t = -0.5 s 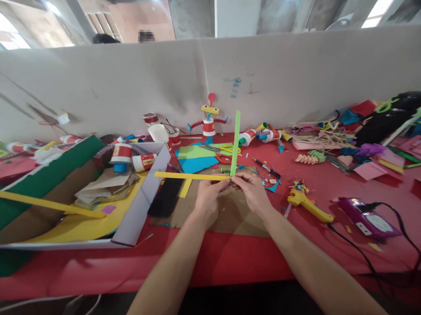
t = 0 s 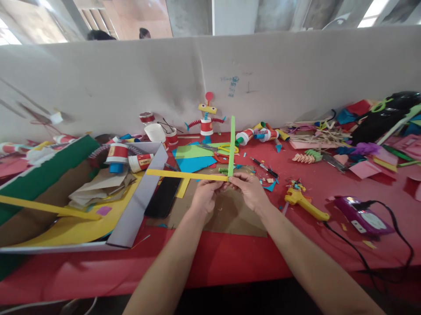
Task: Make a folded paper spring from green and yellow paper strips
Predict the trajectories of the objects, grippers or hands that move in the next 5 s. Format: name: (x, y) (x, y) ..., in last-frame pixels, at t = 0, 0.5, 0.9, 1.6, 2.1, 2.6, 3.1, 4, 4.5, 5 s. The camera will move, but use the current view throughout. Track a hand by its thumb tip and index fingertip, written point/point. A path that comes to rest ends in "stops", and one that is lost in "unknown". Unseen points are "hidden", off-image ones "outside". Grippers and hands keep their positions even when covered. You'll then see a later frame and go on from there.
green paper strip: (232, 148) (227, 146) (220, 145) (217, 157) (214, 156) (214, 159) (205, 166) (195, 174) stops
yellow paper strip: (187, 176) (267, 207) (270, 179) (265, 165) (262, 164) (261, 160) (247, 152) (233, 145) (241, 143) (236, 141)

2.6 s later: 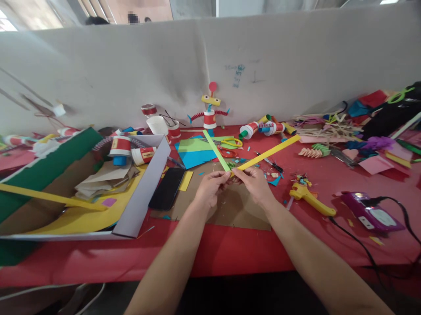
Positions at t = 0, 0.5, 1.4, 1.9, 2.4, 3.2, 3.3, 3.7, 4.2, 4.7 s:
green paper strip: (217, 152) (209, 160) (198, 167) (197, 162) (197, 165) (242, 187) (273, 188) (267, 163) (264, 156) (260, 151)
yellow paper strip: (267, 154) (252, 145) (237, 138) (246, 136) (241, 134) (235, 137) (233, 136) (224, 139) (211, 143) (206, 154)
left hand: (232, 173)/(230, 176) (234, 174)/(230, 176) (232, 172)/(227, 173) (232, 171)/(225, 167) (231, 172)/(225, 174) (231, 173)/(227, 171) (231, 173)/(227, 171) (231, 171)/(228, 168) (230, 171)/(226, 169) (232, 173)/(230, 171)

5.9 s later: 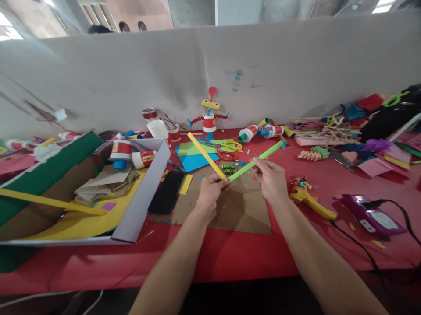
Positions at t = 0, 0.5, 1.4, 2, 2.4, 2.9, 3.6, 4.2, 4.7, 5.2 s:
green paper strip: (256, 162) (217, 139) (222, 143) (224, 139) (228, 136) (239, 137) (228, 142) (237, 140) (235, 144) (234, 145)
yellow paper strip: (206, 157) (205, 168) (200, 175) (195, 175) (192, 171) (194, 174) (195, 175) (196, 172) (194, 172) (196, 169)
left hand: (233, 178)/(229, 181) (225, 174)/(222, 174) (228, 174)/(227, 173) (231, 174)/(230, 171) (231, 174)/(225, 171) (233, 174)/(230, 175) (230, 174)/(226, 175) (234, 177)/(231, 174) (231, 178)/(228, 174) (231, 178)/(227, 178)
right hand: (256, 158)/(254, 163) (226, 182)/(226, 172) (232, 179)/(230, 170) (235, 178)/(232, 171) (233, 176)/(231, 171) (236, 173)/(232, 173) (238, 172)/(232, 172) (234, 174)/(232, 174) stops

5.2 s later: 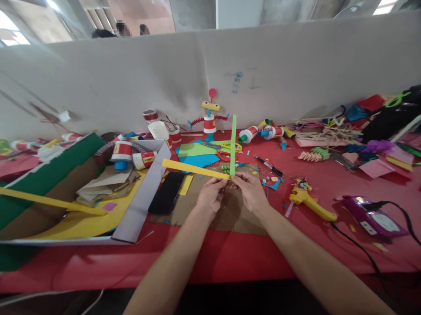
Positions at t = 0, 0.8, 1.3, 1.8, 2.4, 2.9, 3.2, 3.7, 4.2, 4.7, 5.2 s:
green paper strip: (234, 146) (224, 147) (218, 147) (219, 146) (216, 148) (213, 150) (209, 150) (206, 149) (207, 171) (196, 169) (199, 167)
yellow paper strip: (196, 170) (269, 173) (263, 169) (266, 169) (266, 170) (265, 164) (264, 164) (271, 168) (234, 150) (239, 144) (241, 147)

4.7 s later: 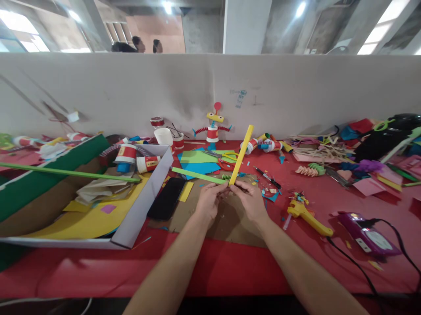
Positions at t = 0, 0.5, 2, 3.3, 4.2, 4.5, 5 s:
green paper strip: (199, 176) (202, 174) (259, 204) (258, 204) (262, 173) (259, 174) (257, 170)
yellow paper strip: (241, 155) (243, 158) (235, 158) (231, 157) (221, 158) (219, 159) (214, 163)
right hand: (232, 185)/(228, 180) (233, 185)/(229, 186) (232, 187)/(231, 185) (232, 186)/(229, 182) (234, 184)/(231, 187) (234, 184)/(232, 187) (233, 186)/(234, 190)

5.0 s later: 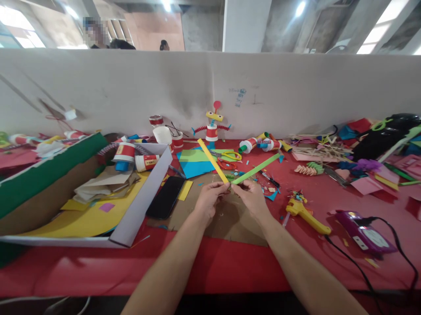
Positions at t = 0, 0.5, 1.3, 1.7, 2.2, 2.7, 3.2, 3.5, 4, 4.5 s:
green paper strip: (257, 169) (241, 160) (246, 162) (250, 160) (247, 160) (247, 160) (243, 159) (242, 160) stops
yellow paper strip: (213, 162) (209, 167) (207, 170) (209, 166) (211, 168) (211, 170) (208, 171) (208, 172) (207, 173) (207, 176)

